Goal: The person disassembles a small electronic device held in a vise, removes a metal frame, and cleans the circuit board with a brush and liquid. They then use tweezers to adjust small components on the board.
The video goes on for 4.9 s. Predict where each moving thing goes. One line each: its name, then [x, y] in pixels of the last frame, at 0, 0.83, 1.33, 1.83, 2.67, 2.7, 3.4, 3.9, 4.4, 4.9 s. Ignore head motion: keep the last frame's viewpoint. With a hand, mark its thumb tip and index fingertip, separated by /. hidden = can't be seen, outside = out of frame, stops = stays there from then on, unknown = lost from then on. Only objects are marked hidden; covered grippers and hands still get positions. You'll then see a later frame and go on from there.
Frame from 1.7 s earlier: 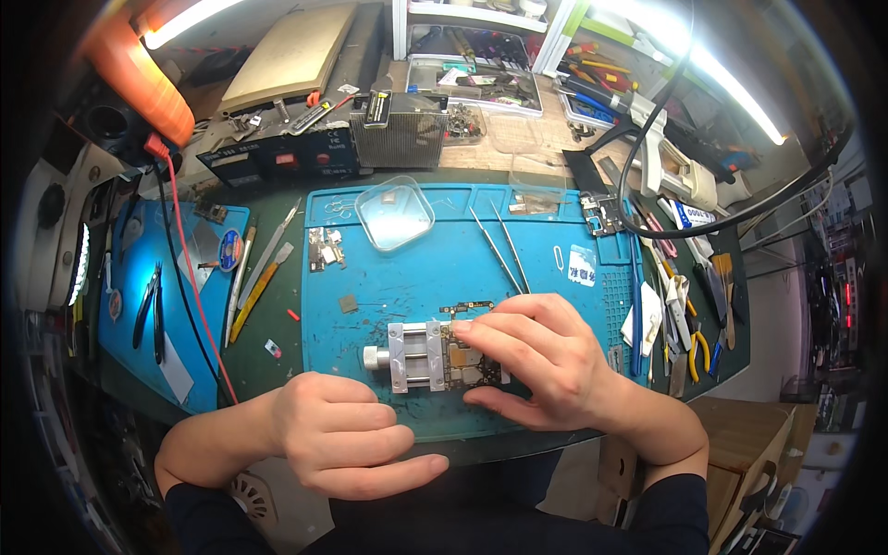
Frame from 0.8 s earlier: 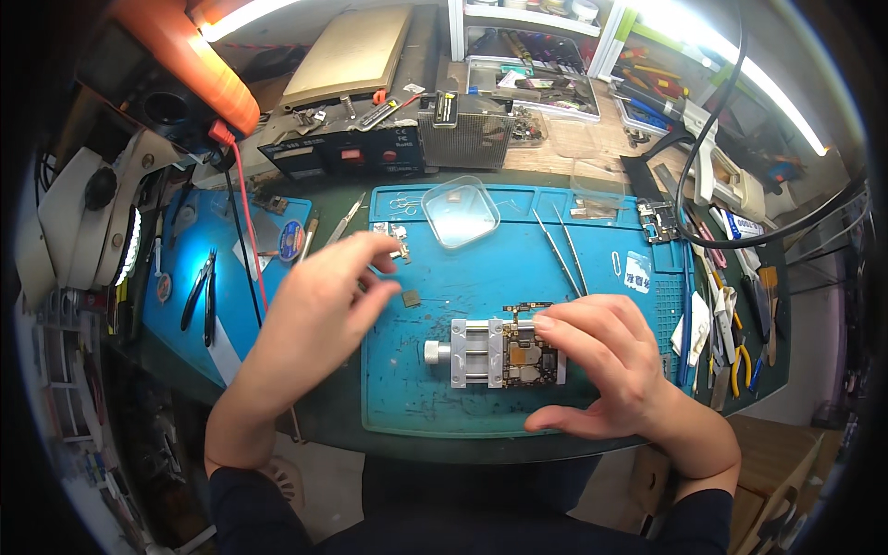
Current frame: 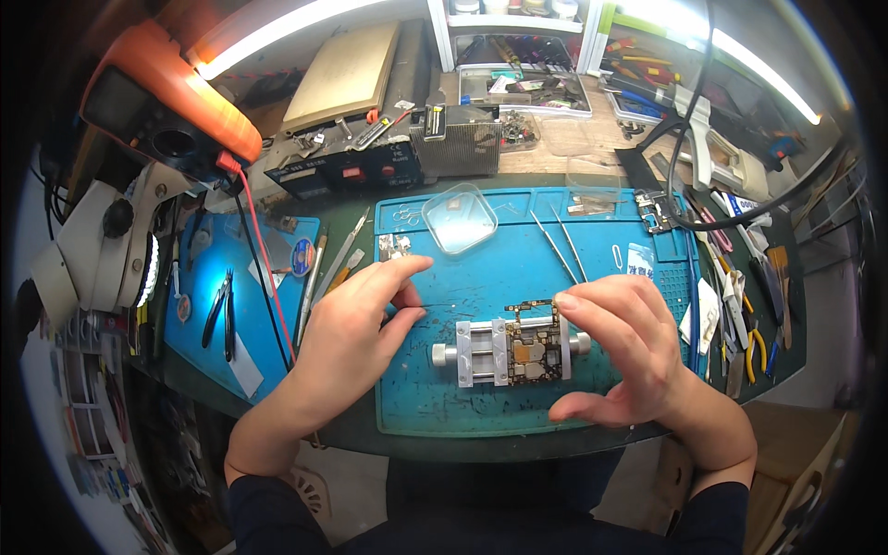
left hand: [415, 316]/[428, 264] [466, 405]/[477, 407] [475, 386]/[462, 314] [477, 386]/[451, 306] [472, 381]/[452, 309] [471, 380]/[452, 310] [471, 380]/[451, 303] [470, 380]/[451, 299] [464, 374]/[457, 324] [475, 391]/[446, 293]
right hand: [545, 406]/[559, 303] [494, 399]/[493, 381] [498, 387]/[505, 373] [498, 389]/[499, 349] [497, 388]/[499, 348] [497, 388]/[498, 349] [500, 382]/[493, 353] [499, 381]/[494, 354] [495, 395]/[504, 384] [498, 392]/[509, 378]

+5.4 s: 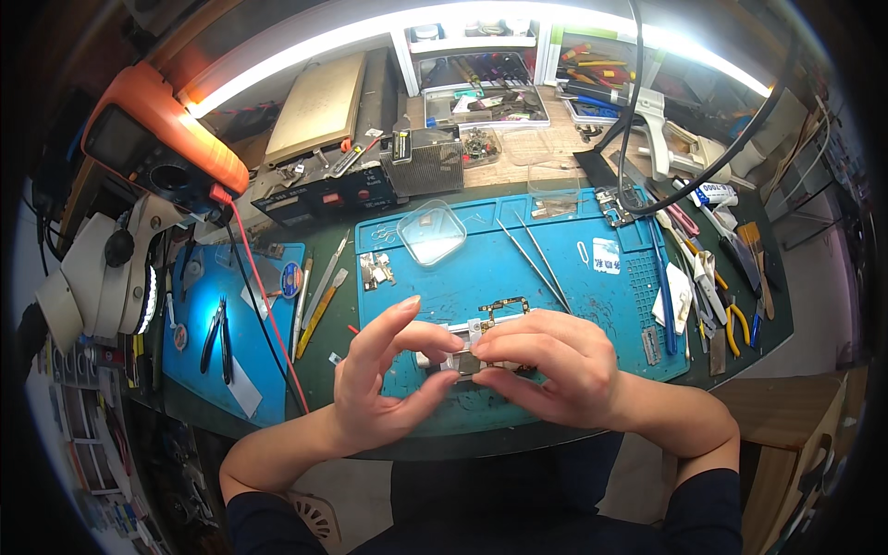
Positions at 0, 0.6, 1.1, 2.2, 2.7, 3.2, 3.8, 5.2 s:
left hand: [455, 380]/[416, 293] [459, 383]/[420, 295] [459, 385]/[446, 304] [469, 393]/[480, 355] [452, 379]/[462, 341] [455, 387]/[467, 347] [455, 387]/[467, 347] [411, 329]/[415, 301]
right hand: [482, 377]/[485, 351] [481, 380]/[475, 345] [481, 378]/[472, 358] [482, 380]/[486, 372] [484, 368]/[481, 347] [480, 381]/[486, 360] [481, 380]/[487, 363] [522, 366]/[520, 248]

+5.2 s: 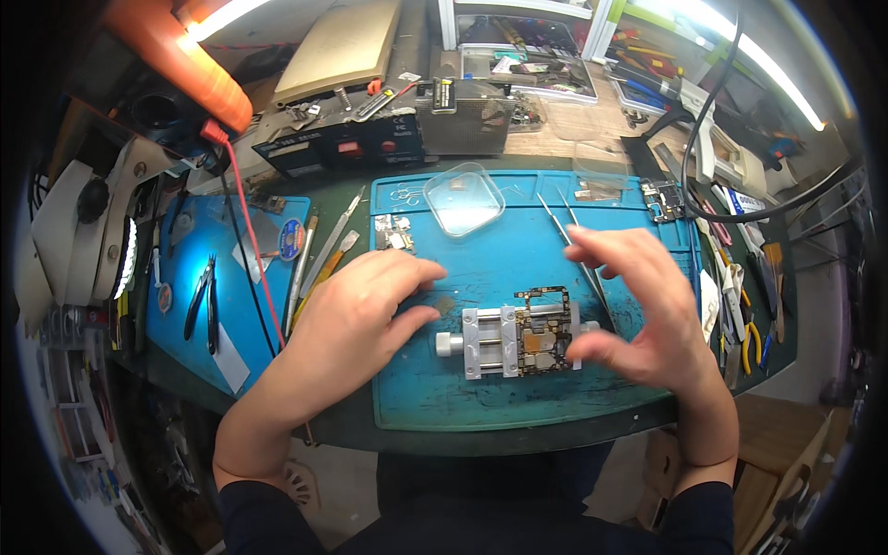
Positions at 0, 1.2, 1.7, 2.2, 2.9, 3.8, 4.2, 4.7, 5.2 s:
silver tweezers: [577, 246] [573, 240] [598, 222] [584, 225] [583, 222] [583, 223] [583, 223] [593, 227] [593, 227]
left hand: [429, 308]/[437, 276] [471, 358]/[458, 283] [427, 301]/[446, 270] [449, 299]/[449, 256] [474, 340]/[472, 282] stops
right hand: [558, 365]/[572, 232] [582, 281]/[585, 245] [594, 260]/[589, 228] [582, 252]/[593, 214] [583, 248]/[595, 209] unknown

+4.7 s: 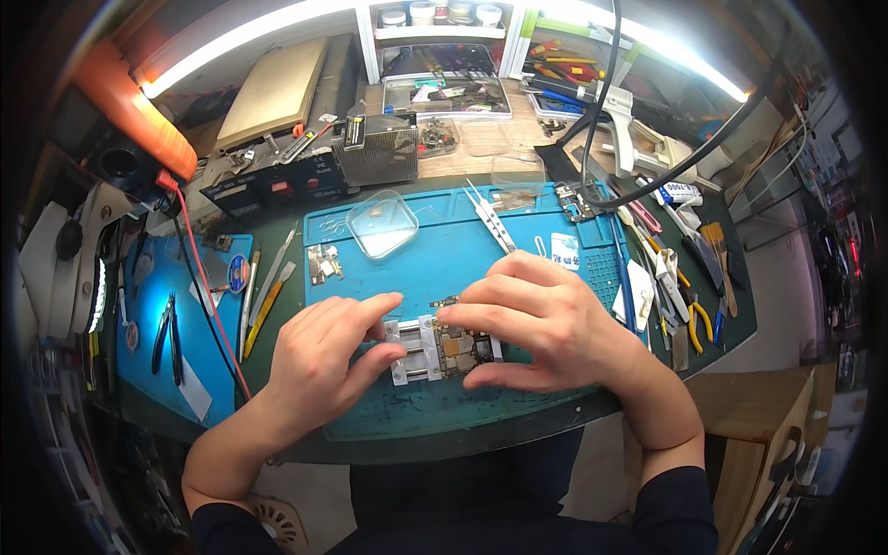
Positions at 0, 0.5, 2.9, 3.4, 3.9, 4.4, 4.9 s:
thin circuit board frame layer: [466, 348] [466, 350] [465, 348] [464, 349] [475, 316] [472, 327] [463, 351]
right hand: [469, 381]/[445, 316] [479, 381]/[434, 322] [476, 377]/[430, 319] [473, 374]/[429, 327] [484, 339]/[463, 277] [485, 347]/[457, 292] [474, 371]/[434, 324]

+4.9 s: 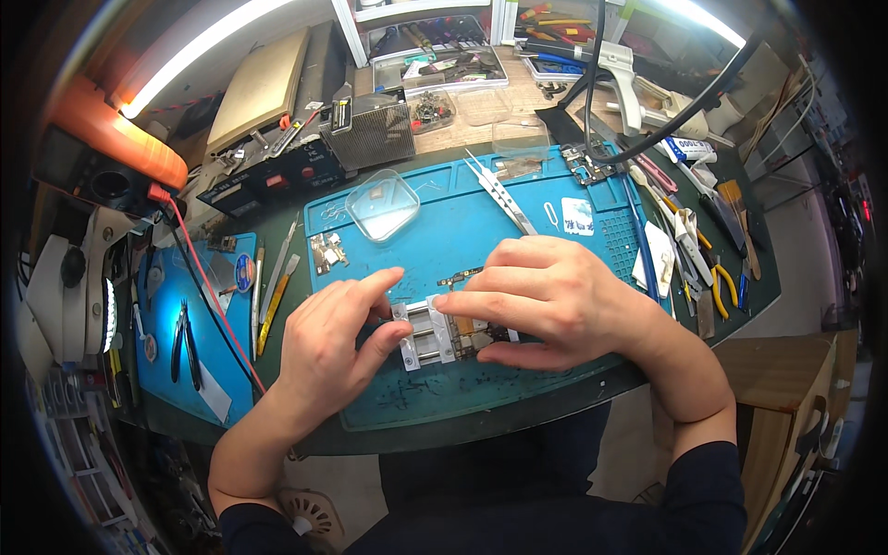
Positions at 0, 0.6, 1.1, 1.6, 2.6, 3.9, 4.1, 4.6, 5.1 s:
thin circuit board frame layer: [476, 330] [475, 331] [475, 331] [474, 330] [475, 332] [474, 330] [474, 330] [512, 362] [577, 414]
left hand: [411, 329]/[396, 272] [414, 329]/[399, 273] [413, 328]/[400, 272] [413, 328]/[399, 274] [408, 327]/[394, 268] [409, 325]/[396, 268] [409, 325]/[396, 268] [405, 321]/[386, 262] [400, 321]/[382, 256]
right hand: [490, 350]/[443, 303] [488, 353]/[443, 305] [487, 354]/[439, 304] [489, 354]/[439, 302] [493, 352]/[439, 300] [491, 350]/[439, 300] [491, 351]/[438, 299] [566, 465]/outside [561, 454]/[718, 520]

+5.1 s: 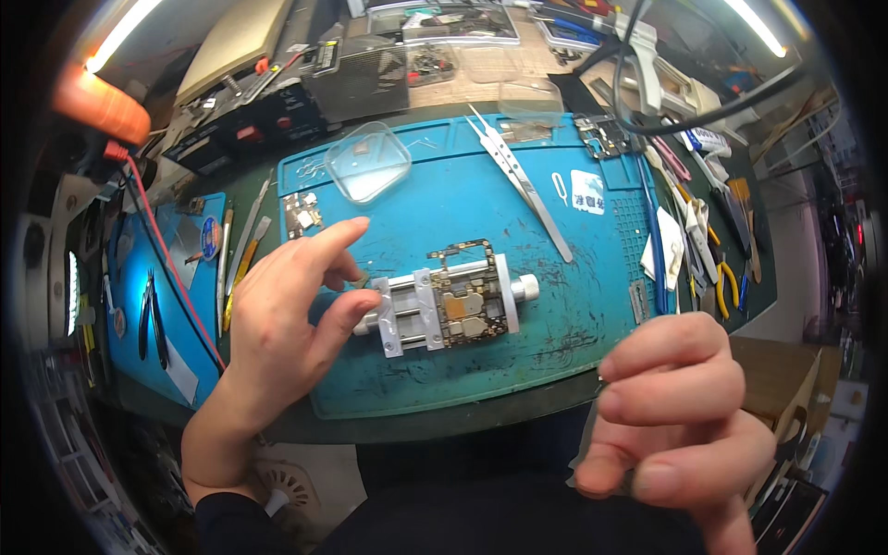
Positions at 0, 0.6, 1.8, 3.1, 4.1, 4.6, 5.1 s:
thin circuit board frame layer: [599, 437] hidden [468, 311] stops
right hand: [571, 477]/outside [550, 434]/[603, 409] [493, 333]/[423, 255] stops

